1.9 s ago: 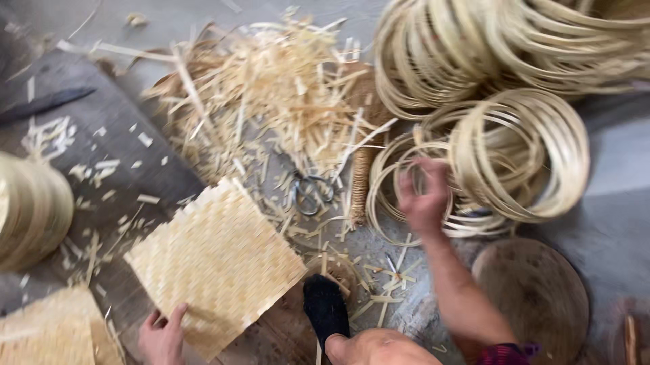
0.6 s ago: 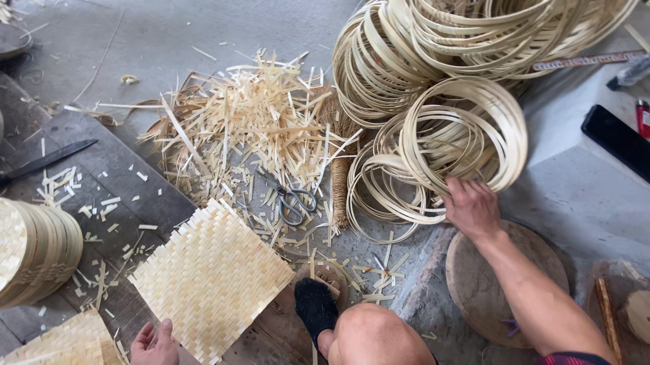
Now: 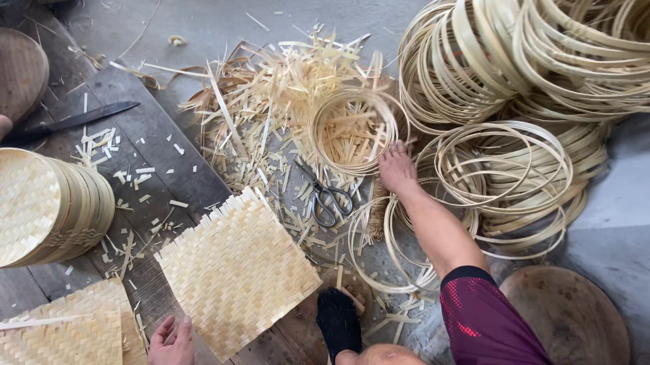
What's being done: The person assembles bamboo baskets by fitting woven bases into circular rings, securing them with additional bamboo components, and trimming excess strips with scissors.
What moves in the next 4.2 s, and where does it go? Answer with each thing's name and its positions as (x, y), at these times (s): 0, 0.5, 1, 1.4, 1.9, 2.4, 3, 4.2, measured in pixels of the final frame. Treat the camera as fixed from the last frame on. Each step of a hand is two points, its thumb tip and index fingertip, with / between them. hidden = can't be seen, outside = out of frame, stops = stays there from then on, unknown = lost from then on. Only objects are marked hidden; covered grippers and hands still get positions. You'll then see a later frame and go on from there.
bamboo ring: hidden (409, 243) (412, 233) (396, 123) (366, 140) (264, 170) outside (214, 308)
left hand: (187, 317)/(172, 320) (188, 328)/(173, 329) (187, 331)/(172, 331) (193, 329)/(177, 329) (189, 324)/(173, 322) (265, 276)/(266, 255) (144, 323)/(218, 312) (106, 339)/(125, 359)
right hand: (381, 168)/(379, 150) (416, 302)/(413, 270) (403, 295)/(397, 286) (355, 178)/(365, 175) (355, 195)/(357, 185) (298, 252)/(301, 244) (202, 340)/(192, 330) (276, 229)/(278, 254)

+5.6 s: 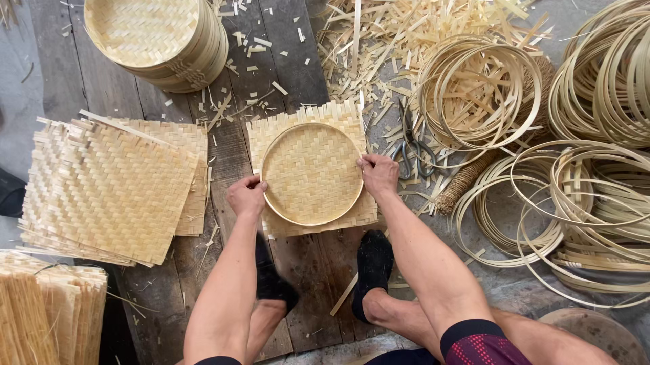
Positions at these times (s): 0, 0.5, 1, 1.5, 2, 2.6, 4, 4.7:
woven bamboo mat: (312, 172) (312, 172) (312, 172) (315, 168) (318, 170) (323, 167) (320, 186) (291, 187)
bamboo ring: (312, 173) (317, 177) (315, 183) (321, 177) (323, 180) (326, 177) (320, 187) (295, 191)
left hand: (264, 184)/(258, 177) (271, 188)/(264, 182) (269, 192)/(265, 185) (306, 128)/(306, 125) (303, 125)/(305, 125) (312, 126)/(313, 123) (299, 145)/(290, 158) (286, 239)/(294, 227)
right hand: (359, 160)/(365, 158) (363, 162)/(370, 159) (361, 165)/(366, 162) (298, 231)/(293, 201) (306, 225)/(294, 197) (308, 213)/(304, 195) (352, 135)/(353, 146) (396, 191)/(398, 197)

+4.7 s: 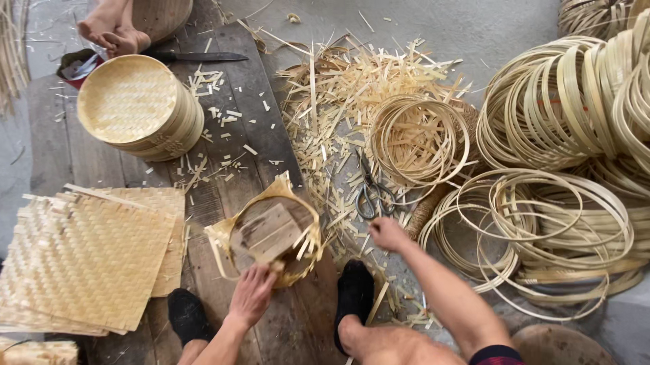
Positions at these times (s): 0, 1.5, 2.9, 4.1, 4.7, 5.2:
woven bamboo mat: (269, 235) (292, 240) (293, 244) stops
bamboo ring: (274, 239) (294, 238) (293, 237) (289, 241) stops
round wooden mold with block handle: (273, 236) (295, 238) (295, 235) (289, 240) stops
metal scissors: (371, 191) (363, 212) (353, 213) (347, 214) (350, 218) (340, 208)
left hand: (269, 287)/(275, 273) (305, 262)/(307, 222) (306, 264)/(300, 212) (310, 262)/(300, 214) (314, 225)/(266, 218) (320, 236)/(278, 210)
right hand: (370, 230)/(373, 235) (359, 222)/(374, 216) (357, 217)/(368, 212) (357, 215)/(363, 213) (362, 223)/(363, 207) (353, 219)/(357, 210)

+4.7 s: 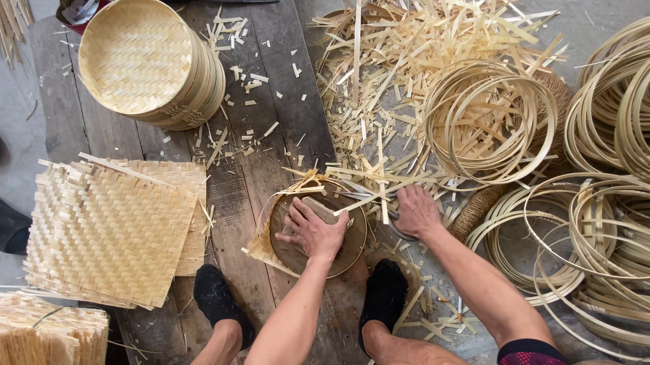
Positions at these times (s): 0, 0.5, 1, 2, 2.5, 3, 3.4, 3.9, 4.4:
metal scissors: (388, 208) (377, 197) (370, 208) (379, 209) (383, 210) (389, 210) (377, 201) (371, 202) (369, 202)
left hand: (346, 213)/(292, 200) (351, 227)/(306, 194) (349, 245)/(327, 195) (337, 259)/(317, 197) (344, 260)/(309, 203) (342, 256)/(328, 205) (333, 268)/(336, 214) (320, 273)/(338, 223) (312, 276)/(337, 231)
right hand: (401, 210)/(403, 191) (390, 205)/(397, 194) (383, 202)/(387, 188) (387, 200)/(393, 200) (389, 200)/(398, 199) (396, 208)/(407, 202) (395, 203)/(399, 195) (390, 205)/(396, 198) (386, 210)/(391, 203)

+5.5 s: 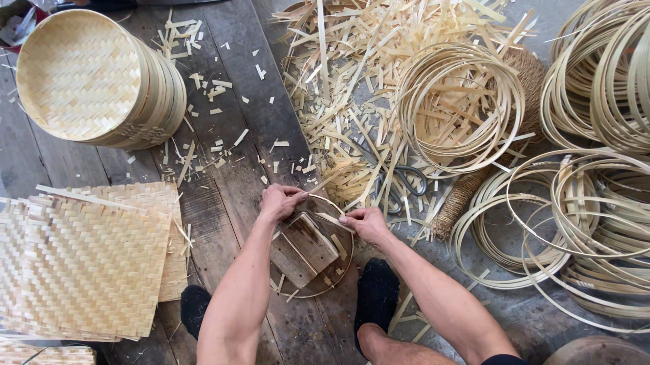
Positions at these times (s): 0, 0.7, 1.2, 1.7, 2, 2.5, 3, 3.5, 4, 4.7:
woven bamboo mat: (308, 246) (298, 250) (299, 241) (294, 239) (295, 230) (234, 237) (255, 248) (289, 234) (253, 163) (75, 67)
bamboo ring: (308, 246) (298, 250) (299, 241) (294, 239) (297, 230) (234, 237) (255, 248) (289, 234) (253, 163) (75, 67)
round wooden mold with block handle: (306, 248) (298, 252) (298, 241) (292, 240) (305, 236) (346, 241) (321, 235) (276, 248) stops
left hand: (308, 194)/(301, 191) (253, 247)/(251, 243) (266, 278)/(272, 272) (274, 277)/(264, 259) (284, 262)/(275, 232) (158, 240)/(179, 233) (188, 232)/(202, 230) (260, 210)/(258, 212) (251, 222)/(259, 209) (126, 122)/(127, 103)
right hand: (342, 219)/(346, 218) (343, 236)/(346, 232) (344, 253)/(341, 253) (335, 251)/(357, 221) (298, 253)/(338, 198) (372, 237)/(350, 230) (351, 244)/(348, 235) (348, 276)/(346, 270) (355, 277)/(355, 271) (358, 277)/(354, 264)

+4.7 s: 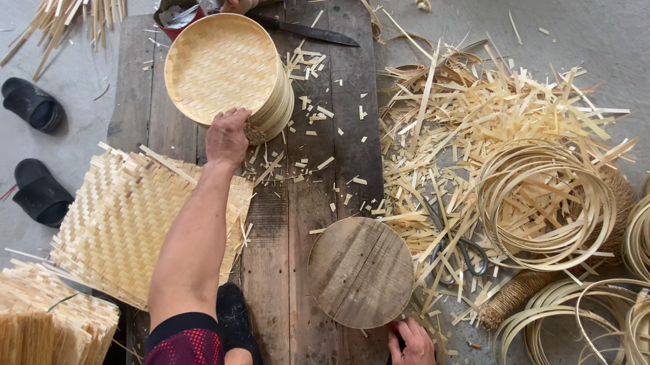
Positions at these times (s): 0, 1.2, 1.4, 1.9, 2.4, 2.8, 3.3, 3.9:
woven bamboo mat: hidden (128, 233) (209, 206) (335, 264) (332, 253) (327, 253) (358, 278) (358, 278)
bamboo ring: hidden hidden hidden hidden hidden (586, 205) outside outside
left hand: (241, 124)/(249, 109) (136, 264)/(139, 254) (211, 293)/(223, 272) (285, 281)/(266, 270) (285, 265)/(278, 259) (283, 263)/(275, 256) (373, 265)/(364, 246) (487, 356)/(488, 305)
right hand: (393, 338)/(392, 322) (365, 325)/(363, 328) (395, 289)/(380, 289) (388, 275)/(390, 271) (496, 243)/(520, 236) (555, 239)/(566, 238) outside outside

